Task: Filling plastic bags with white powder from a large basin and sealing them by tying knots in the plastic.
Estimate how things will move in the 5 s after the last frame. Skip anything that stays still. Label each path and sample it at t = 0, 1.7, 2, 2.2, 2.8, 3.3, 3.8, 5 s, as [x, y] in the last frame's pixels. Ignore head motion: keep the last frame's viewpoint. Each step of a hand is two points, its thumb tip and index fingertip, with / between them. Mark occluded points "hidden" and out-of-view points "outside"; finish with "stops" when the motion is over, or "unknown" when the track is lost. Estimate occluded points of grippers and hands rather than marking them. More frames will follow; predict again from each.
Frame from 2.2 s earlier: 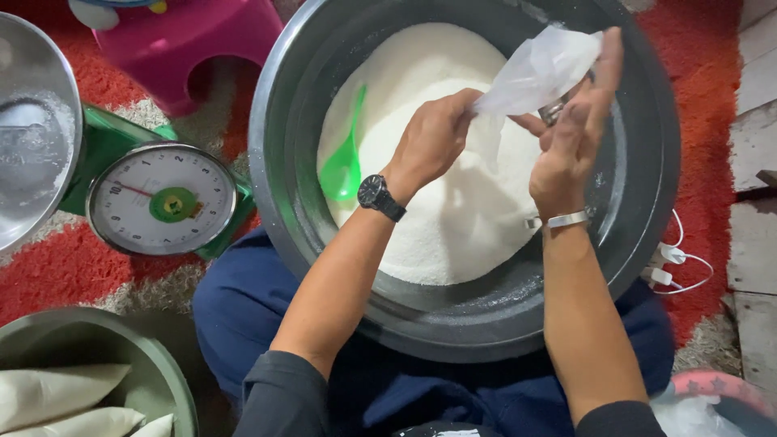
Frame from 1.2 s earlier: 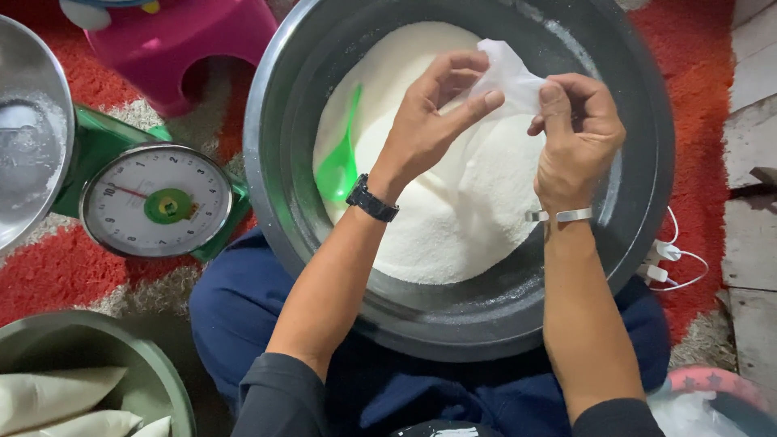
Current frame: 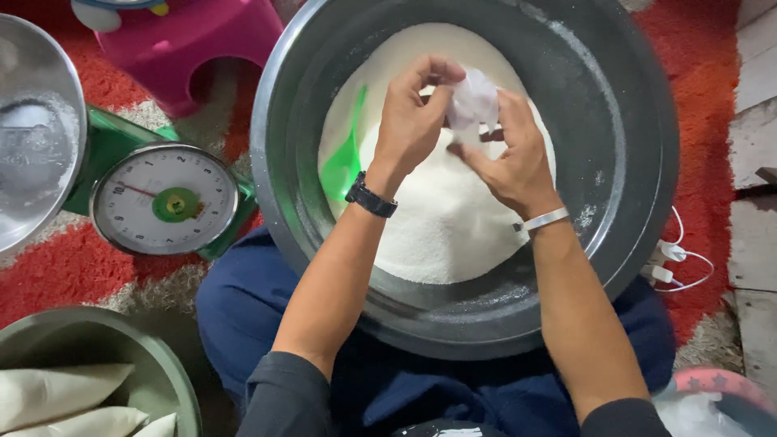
plastic bag of white powder: [158, 427] [158, 427] outside outside outside [391, 233] [457, 123] [451, 142]
left hand: [447, 92]/[460, 75] outside outside outside outside [329, 251]/[373, 248] [399, 137]/[432, 192] [450, 117]/[454, 109]

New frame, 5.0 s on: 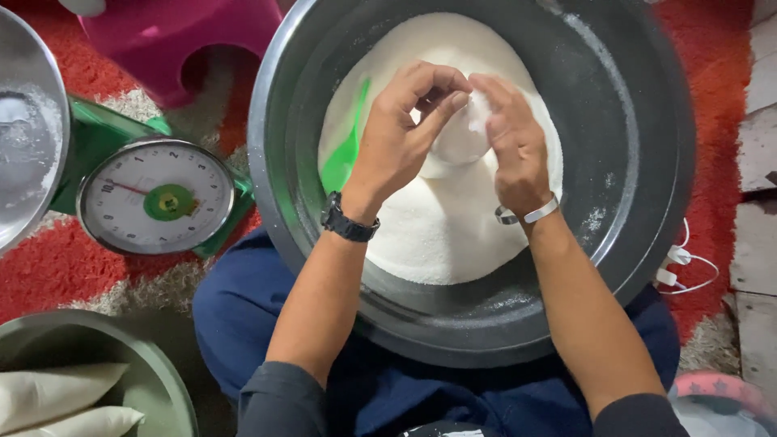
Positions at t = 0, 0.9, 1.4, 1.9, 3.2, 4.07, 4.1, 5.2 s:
plastic bag of white powder: [459, 131] [462, 125] [470, 122] [475, 124] [470, 135] [477, 128] [478, 128] [471, 137]
left hand: [465, 101]/[470, 93] [480, 141]/[468, 110] [463, 131]/[470, 111] [468, 128]/[468, 118] [468, 129]/[470, 122] [467, 131]/[465, 123] [467, 132]/[465, 122] [473, 111]/[479, 108]
right hand: [492, 120]/[472, 83] [493, 113]/[485, 105] [494, 119]/[489, 103] [510, 94]/[507, 94] [486, 119]/[482, 112] [527, 97]/[520, 95] [534, 96]/[528, 93] [485, 126]/[491, 116]

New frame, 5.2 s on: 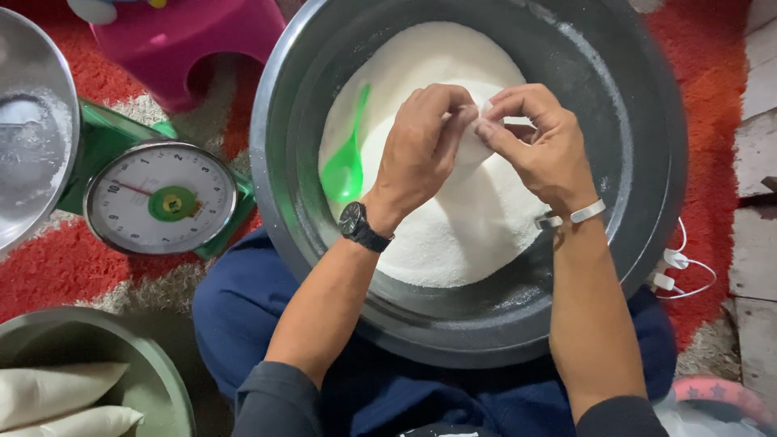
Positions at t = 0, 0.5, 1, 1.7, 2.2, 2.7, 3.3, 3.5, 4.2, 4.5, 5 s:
left hand: [471, 112]/[476, 109] [463, 106]/[470, 123] [465, 120]/[468, 123] [465, 132]/[467, 124] [475, 132]/[469, 126] [454, 140]/[462, 144] [456, 125]/[459, 120] [452, 120]/[451, 120] [457, 126]/[456, 123] [465, 134]/[459, 125] [461, 129]/[464, 118]
right hand: [483, 127]/[489, 118] [481, 126]/[486, 117] [481, 116]/[484, 119] [483, 126]/[486, 126] [484, 129]/[487, 126] [487, 123]/[487, 112] [496, 124]/[493, 111] [499, 122]/[498, 111] [504, 118]/[500, 116] [487, 127]/[497, 120] [490, 123]/[493, 115]

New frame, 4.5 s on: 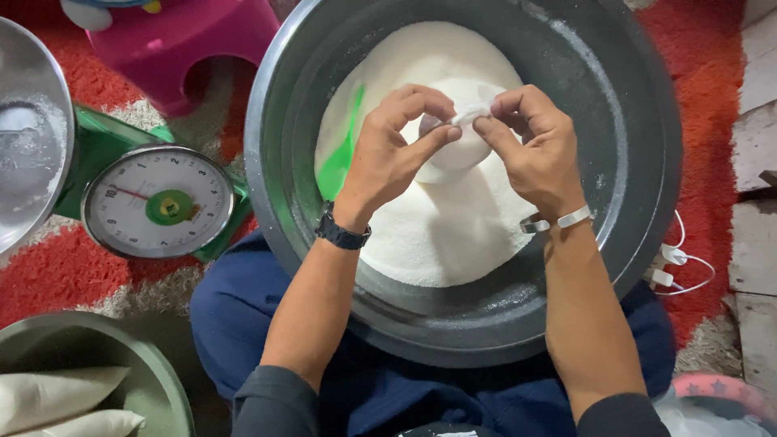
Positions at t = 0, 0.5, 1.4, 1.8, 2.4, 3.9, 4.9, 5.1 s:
left hand: [456, 133]/[451, 125] [453, 129]/[455, 118] [453, 144]/[457, 96] [459, 122]/[461, 104] [451, 110]/[449, 91] [468, 140]/[455, 65] [435, 100]/[443, 78] [442, 98]/[447, 71]
right hand: [479, 127]/[488, 120] [482, 123]/[485, 114] [495, 124]/[486, 103] [508, 109]/[529, 100] [515, 102]/[521, 101] [547, 98]/[544, 80] [558, 102]/[561, 65] [511, 108]/[512, 98]

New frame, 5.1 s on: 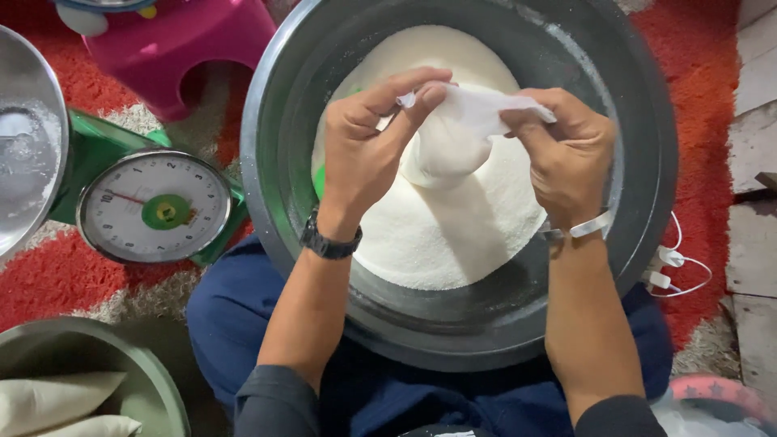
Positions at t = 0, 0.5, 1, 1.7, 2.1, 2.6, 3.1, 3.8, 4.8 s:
plastic bag of white powder: [449, 143] [489, 149] [471, 121] [503, 87] [554, 75] [582, 70] [584, 70] [590, 72] [597, 76]
left hand: [439, 103]/[443, 77] [484, 142]/[481, 130] [475, 93]/[487, 75] [467, 123]/[485, 102] [448, 113]/[455, 100] [441, 114]/[446, 105] [446, 113]/[450, 105] [448, 115]/[452, 108] [447, 108]/[455, 101]
right hand: [506, 112]/[507, 103] [499, 125]/[511, 110] [559, 86]/[489, 156] [540, 84]/[492, 83] [586, 83]/[566, 59] [591, 87]/[618, 52] [609, 83]/[625, 52] [622, 83]/[635, 52] [639, 85]/[642, 54]

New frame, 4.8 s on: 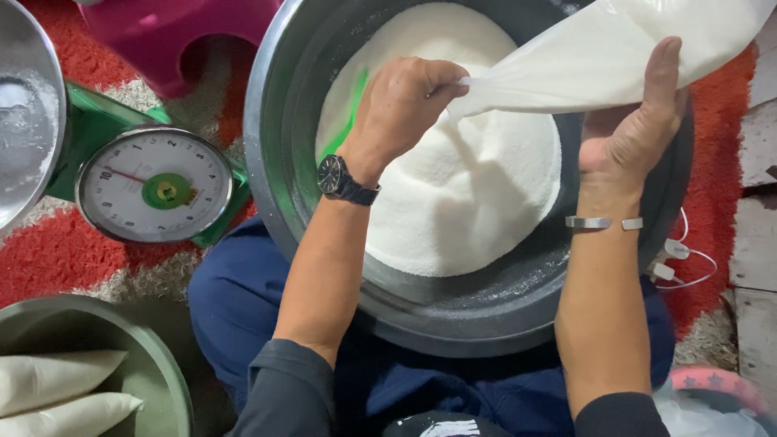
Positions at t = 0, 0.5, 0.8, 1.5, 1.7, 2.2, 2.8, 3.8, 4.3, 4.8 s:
plastic bag of white powder: [619, 53] [627, 54] [637, 57] [645, 67] [640, 71] [624, 90] [621, 108] [647, 154] [649, 153] [640, 164]
left hand: [455, 88]/[463, 80] [460, 90]/[466, 83] [474, 96]/[482, 91] [480, 106]/[487, 103] [480, 108]/[487, 104] [476, 110]/[480, 106] [474, 116]/[480, 110] [495, 124]/[498, 124] [498, 123]/[504, 120] [491, 149]/[494, 151]
right hand: [664, 64]/[668, 30] [670, 66]/[682, 29] [693, 67]/[715, 35] [712, 83]/[729, 49] [716, 86]/[761, 64] [709, 63]/[736, 54] [742, 73]/[743, 72] outside outside outside

